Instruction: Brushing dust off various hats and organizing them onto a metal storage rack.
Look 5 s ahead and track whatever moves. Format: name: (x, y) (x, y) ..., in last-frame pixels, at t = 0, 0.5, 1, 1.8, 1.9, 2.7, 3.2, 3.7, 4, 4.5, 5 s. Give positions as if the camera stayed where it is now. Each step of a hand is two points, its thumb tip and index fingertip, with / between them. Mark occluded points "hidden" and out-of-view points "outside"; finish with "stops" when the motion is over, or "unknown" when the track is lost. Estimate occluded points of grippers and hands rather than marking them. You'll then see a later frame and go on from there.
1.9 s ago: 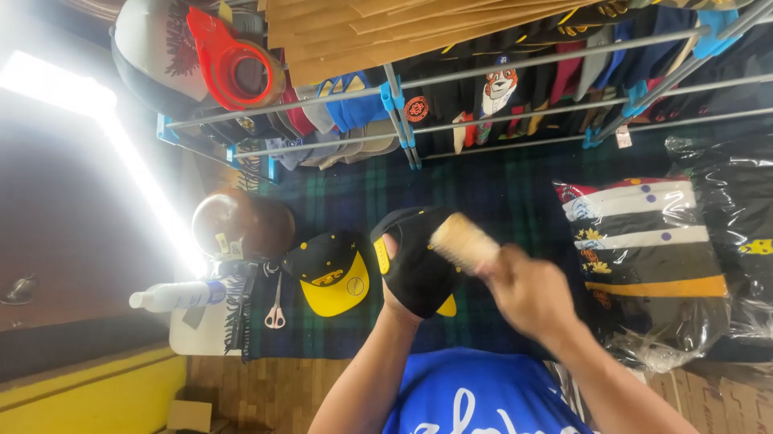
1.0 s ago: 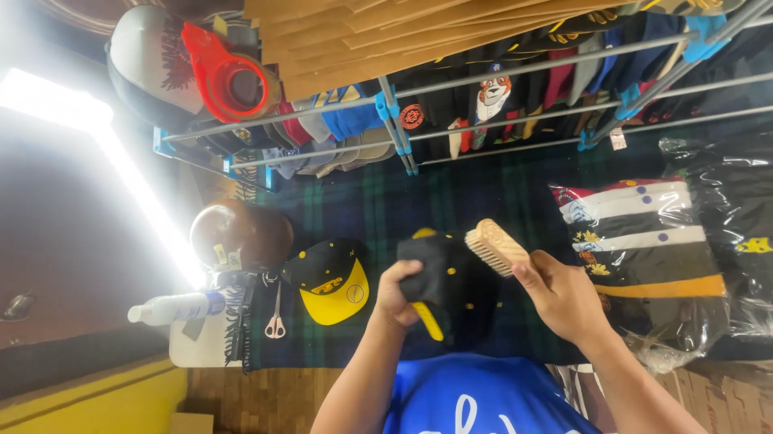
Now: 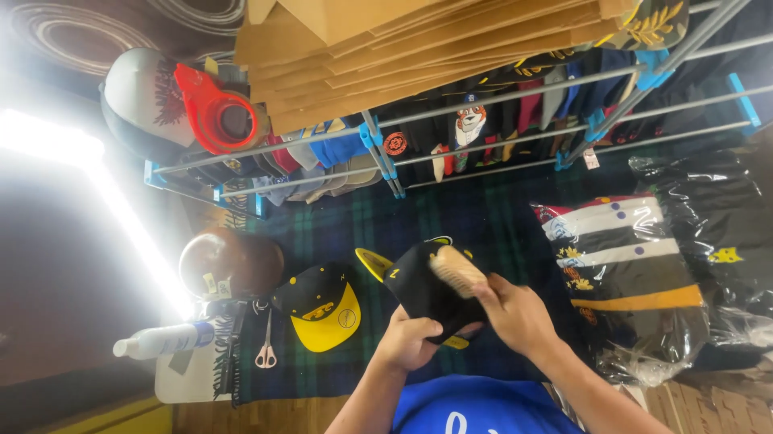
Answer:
wooden hand brush: (466, 277) (463, 271) hidden hidden hidden (478, 316) stops
black cap with yellow brim: (429, 287) (424, 298) (439, 323) (437, 300) (443, 288) (392, 327) (316, 301) (384, 320) (414, 326) (542, 272) outside
left hand: (443, 327)/(458, 287) (433, 340)/(449, 289) (415, 349)/(440, 315) (411, 270)/(405, 261) (352, 276)/(381, 274) (358, 316)/(357, 307) (315, 299)/(295, 263) (361, 312)/(356, 301) (381, 309)/(377, 302) (498, 262)/(488, 246) (612, 237)/(599, 207)
right hand: (478, 285)/(484, 297) (472, 278)/(485, 289) (486, 285)/(499, 301) (471, 301)/(463, 292) (479, 296)/(471, 283) (424, 349)/(429, 328) (407, 356)/(406, 353) (399, 343)/(407, 322) (435, 345)/(437, 325) (576, 313)/(574, 284) outside

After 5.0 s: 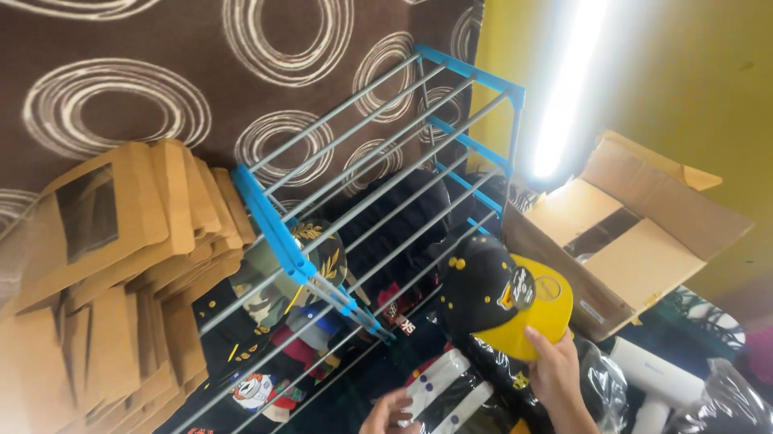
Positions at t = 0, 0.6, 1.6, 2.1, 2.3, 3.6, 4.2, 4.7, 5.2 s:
black cap with yellow brim: (501, 295) (509, 231) (447, 197) (460, 194) (446, 182) hidden hidden (448, 221) (448, 221)
black cap with cartoon animal patch: (256, 393) (256, 393) (256, 393) (256, 393) (256, 393) (256, 393) (256, 393) (256, 393) (270, 386)
left hand: (421, 423)/(406, 391) (438, 243)/(453, 221) (427, 237)/(430, 215) (434, 238)/(425, 197) (442, 246)/(430, 193) outside outside outside (276, 390)/(256, 397)
right hand: (526, 322)/(536, 307) (524, 274)/(545, 261) (468, 204)/(485, 185) (468, 191)/(474, 180) (465, 183)/(459, 175) (456, 262)/(463, 248) (394, 411)/(397, 402) outside/(297, 428) (300, 381)/(287, 352)

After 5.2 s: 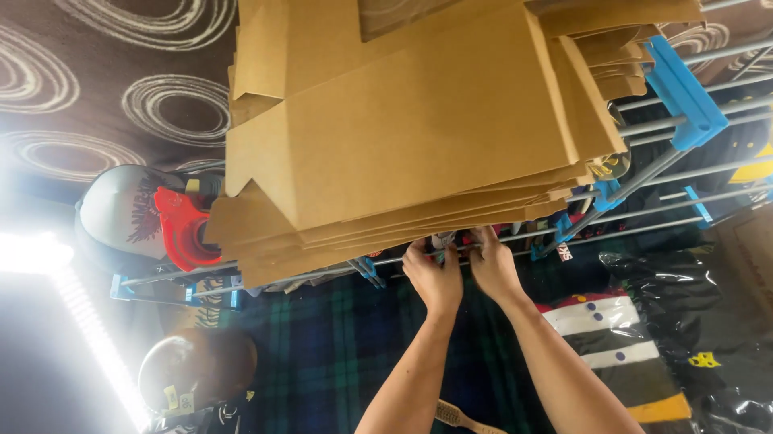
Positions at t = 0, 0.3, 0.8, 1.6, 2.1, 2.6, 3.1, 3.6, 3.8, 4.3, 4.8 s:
black cap with cartoon animal patch: (444, 241) (442, 248) (437, 248) (428, 378) (462, 332) (398, 366) (329, 399) (285, 408) stops
left hand: (449, 248)/(426, 245) (436, 244)/(433, 247) (414, 259)/(400, 266) (415, 323)/(393, 284) (452, 280)/(409, 243) (351, 349)/(344, 334) (303, 414)/(299, 389) (281, 406)/(269, 379) (238, 357)/(214, 332) (268, 263)/(238, 249) (227, 258)/(219, 262)
right hand: (471, 252)/(468, 220) (471, 241)/(471, 219) (474, 241)/(472, 225) (482, 222)/(493, 227) (475, 230)/(485, 237) (451, 369)/(458, 355) (384, 380)/(393, 343) (296, 341)/(296, 313) (262, 297)/(256, 270) (271, 278)/(276, 240) (289, 283)/(299, 245)

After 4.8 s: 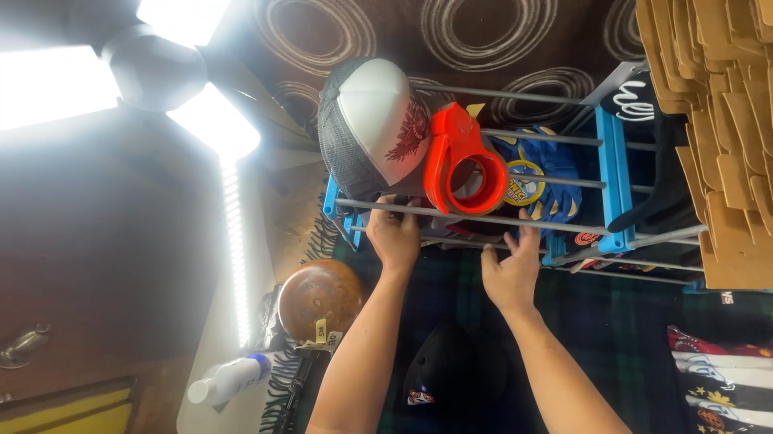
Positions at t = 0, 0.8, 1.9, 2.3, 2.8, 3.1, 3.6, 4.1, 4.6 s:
stack of assorted caps: (449, 224) (440, 220) (473, 353) (623, 407) (652, 387) (652, 388) (632, 379) (649, 387) (659, 399)
blue Sonic cap: (527, 181) (527, 181) (527, 181) (527, 181) (527, 181) (515, 189) (491, 206) (502, 338) (551, 372)
blue Sonic cap with round yellow tag: (556, 176) (556, 176) (556, 176) (556, 176) (556, 176) (546, 187) (527, 211) (557, 341) (579, 375)
left hand: (417, 200)/(407, 202) (407, 193)/(384, 189) (513, 414)/(488, 366) outside/(618, 395) (621, 406)/(589, 362) (553, 287)/(525, 274) (524, 221)/(505, 226) (517, 372)/(501, 351) (550, 409)/(551, 389)
right hand: (487, 249)/(520, 212) (455, 223)/(505, 176) (514, 342)/(516, 297) (664, 391)/(666, 378) (681, 401)/(708, 390) (685, 402)/(712, 390) (673, 406)/(706, 404) (688, 395)/(720, 380) (689, 402)/(706, 377)

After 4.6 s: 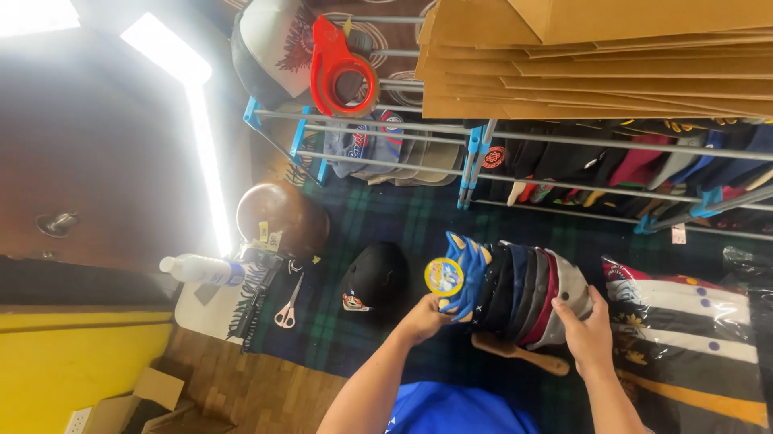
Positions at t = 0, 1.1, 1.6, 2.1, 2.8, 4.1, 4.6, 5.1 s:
black cap with cartoon animal patch: (378, 280) (330, 165) (340, 186) (332, 255) (337, 187) (314, 125) stops
blue Sonic cap: (457, 280) (407, 271) stops
left hand: (459, 316)/(464, 301) (346, 196)/(348, 178) (348, 213)/(351, 195) (324, 263)/(320, 253) (323, 198)/(300, 180) unknown
right hand: (556, 298)/(592, 287) (507, 174)/(509, 150) (504, 165)/(524, 148) (501, 254)/(503, 242) (397, 214)/(403, 200) (366, 109)/(377, 109) (349, 118)/(366, 111) (393, 239)/(394, 235)

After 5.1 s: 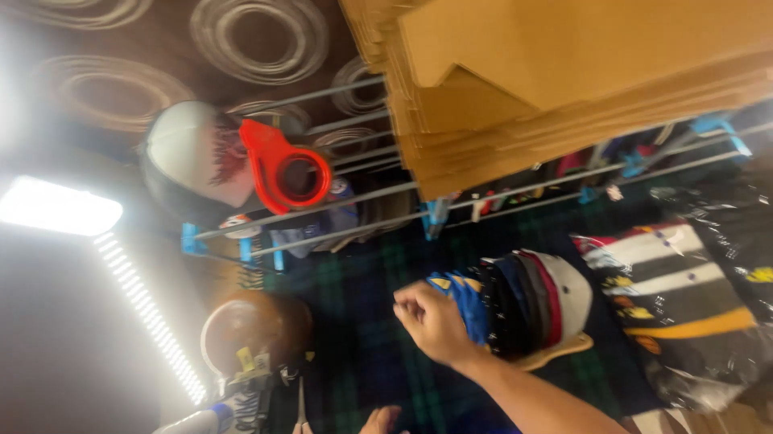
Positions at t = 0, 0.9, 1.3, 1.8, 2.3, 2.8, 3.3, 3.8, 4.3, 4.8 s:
wooden hand brush: (540, 355) (540, 355) (533, 360) (557, 380) (542, 384) (511, 367) (545, 348) (558, 316) (523, 309) (525, 296)
blue Sonic cap: (449, 301) (449, 301) (457, 322) (439, 331) (418, 333) (333, 363) (442, 322) (457, 315) (458, 335) (447, 329)
blue Sonic cap with round yellow tag: (471, 306) (471, 306) (465, 316) (448, 317) (439, 321) (358, 335) stops
left hand: (413, 431)/(401, 408) (460, 330)/(444, 334) (475, 343)/(467, 333) (440, 328)/(439, 318) (416, 343)/(403, 359) (300, 393)/(305, 402) (377, 384)/(380, 347) (428, 346)/(428, 318) (459, 368)/(443, 334) (433, 371)/(413, 340)
right hand: (398, 308)/(397, 304) (559, 382)/(561, 343) (552, 377)/(537, 353) (568, 398)/(566, 384) (543, 401)/(541, 385) (489, 384)/(479, 382) (493, 359)/(522, 354) (569, 331)/(544, 331) (543, 325)/(539, 299) (542, 312)/(533, 285)

